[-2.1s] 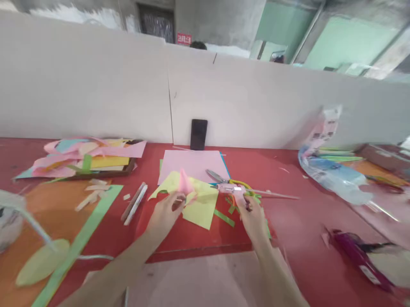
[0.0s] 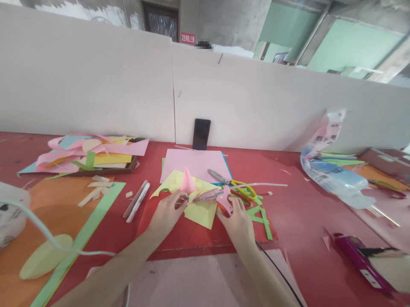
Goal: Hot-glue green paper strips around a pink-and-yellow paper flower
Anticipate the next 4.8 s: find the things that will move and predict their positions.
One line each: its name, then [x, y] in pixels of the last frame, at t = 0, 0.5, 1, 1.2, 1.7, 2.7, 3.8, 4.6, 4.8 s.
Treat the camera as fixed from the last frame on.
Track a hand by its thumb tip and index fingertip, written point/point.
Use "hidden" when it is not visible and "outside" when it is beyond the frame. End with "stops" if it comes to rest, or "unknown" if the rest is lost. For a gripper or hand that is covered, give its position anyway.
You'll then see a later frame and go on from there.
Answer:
pink hot glue gun: [221, 195] [223, 194] [223, 192] [224, 192] [225, 191] [239, 191] stops
left hand: [185, 202]/[188, 201] [186, 202]/[188, 201] [186, 203]/[188, 201] [185, 202]/[188, 201] [186, 203]/[189, 202] [187, 207]/[192, 205] [188, 209]/[199, 198] [184, 214]/[194, 206] [181, 214]/[190, 205]
right hand: [221, 207]/[226, 201] [224, 207]/[228, 200] [225, 206]/[229, 199] [226, 206]/[230, 198] [221, 204]/[231, 197] [231, 200]/[244, 197] stops

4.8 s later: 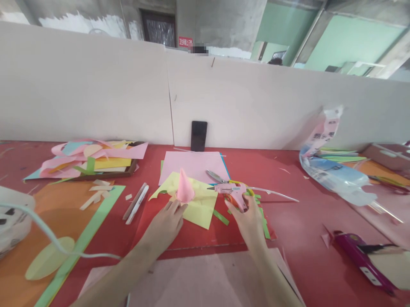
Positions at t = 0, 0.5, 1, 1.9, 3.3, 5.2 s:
pink hot glue gun: [235, 191] [235, 190] [241, 189] [244, 189] [242, 189] [263, 189]
yellow paper sheet with cutouts: [197, 200] [197, 200] [197, 200] [199, 189] [183, 185] [183, 185]
left hand: [179, 215]/[188, 206] [175, 205]/[182, 198] [186, 167]/[191, 165] [186, 187]/[183, 180] [188, 210]/[190, 211] [185, 208]/[189, 211]
right hand: [230, 201]/[240, 197] [229, 200]/[240, 196] [234, 199]/[244, 196] [236, 198]/[247, 194] [235, 198]/[244, 196] [267, 199]/[268, 206]

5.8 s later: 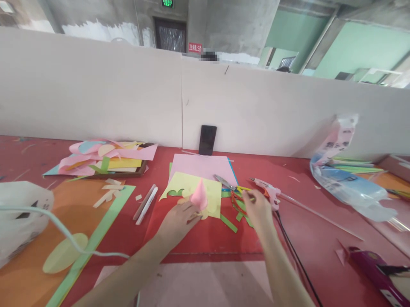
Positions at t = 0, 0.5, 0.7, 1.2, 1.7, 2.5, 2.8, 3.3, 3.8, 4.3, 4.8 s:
left hand: [198, 216]/[198, 218] [201, 217]/[200, 219] [200, 216]/[201, 217] [201, 218]/[199, 220] [200, 218]/[199, 219] [204, 221]/[204, 217] [201, 221]/[201, 214] [202, 219]/[201, 217] [196, 212]/[198, 213] [193, 207]/[195, 211] [195, 208]/[196, 209]
right hand: [245, 192]/[245, 197] [219, 207]/[217, 207] [214, 213]/[209, 209] [211, 215]/[211, 216] [212, 218]/[215, 221] [217, 211]/[220, 215] [227, 203]/[229, 208] [249, 193]/[250, 195] [234, 199]/[233, 200] [217, 210]/[211, 205] [216, 208]/[212, 210]

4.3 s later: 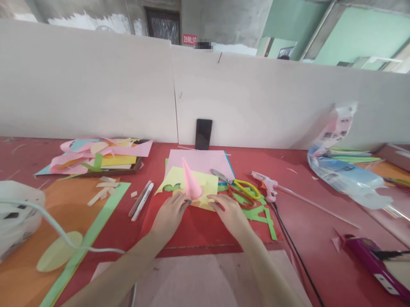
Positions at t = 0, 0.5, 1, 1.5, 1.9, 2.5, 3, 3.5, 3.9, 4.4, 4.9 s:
left hand: [188, 202]/[190, 205] [190, 202]/[192, 203] [192, 204]/[193, 206] [190, 204]/[191, 206] [192, 206]/[193, 209] [204, 226]/[210, 208] [201, 224]/[208, 224] [189, 212]/[195, 205] [196, 205]/[199, 189] [191, 203]/[193, 187] [196, 211]/[191, 186]
right hand: [213, 203]/[207, 199] [212, 201]/[208, 203] [206, 207]/[201, 201] [209, 205]/[204, 202] [226, 190]/[223, 188] [208, 210]/[203, 207] [206, 206]/[202, 205] [213, 200]/[211, 199] [224, 198]/[222, 197] [220, 198]/[219, 185] [215, 199]/[209, 197]

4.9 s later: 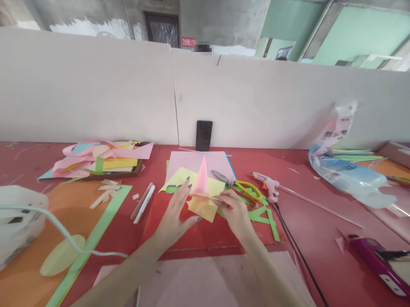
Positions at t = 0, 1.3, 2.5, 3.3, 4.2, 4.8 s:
pink hot glue gun: [270, 184] [270, 184] [270, 184] [270, 184] [270, 184] [288, 186]
pink-and-yellow paper flower: [202, 188] [200, 204] [202, 211] [203, 210] [196, 204] [192, 200]
left hand: [198, 213]/[193, 187] [184, 199]/[188, 190] [199, 214]/[203, 200] [201, 214]/[204, 198] [196, 209]/[199, 196] [192, 208]/[188, 191]
right hand: [216, 200]/[211, 199] [218, 199]/[215, 195] [203, 218]/[198, 207] [210, 221]/[201, 213] [271, 193]/[268, 191] [225, 193]/[219, 195]

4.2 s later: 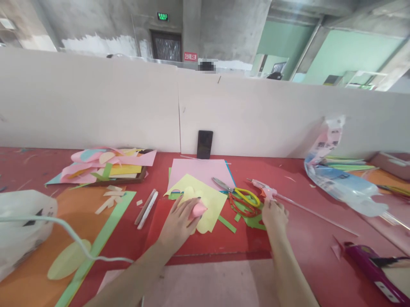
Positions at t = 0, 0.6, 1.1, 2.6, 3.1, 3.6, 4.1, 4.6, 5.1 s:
pink hot glue gun: [268, 191] [283, 193] stops
pink-and-yellow paper flower: [199, 210] [195, 205] [207, 211] [197, 225] [199, 216] [199, 215] [231, 199] stops
left hand: [198, 214]/[201, 202] [194, 213]/[191, 197] [197, 222]/[192, 198] unknown
right hand: [269, 201]/[266, 199] [226, 199]/[220, 201] [218, 205]/[212, 205] [206, 216]/[201, 220] [210, 209]/[206, 214] [210, 210]/[205, 213] [225, 208]/[224, 203] [225, 209]/[224, 205] [225, 207]/[219, 203]

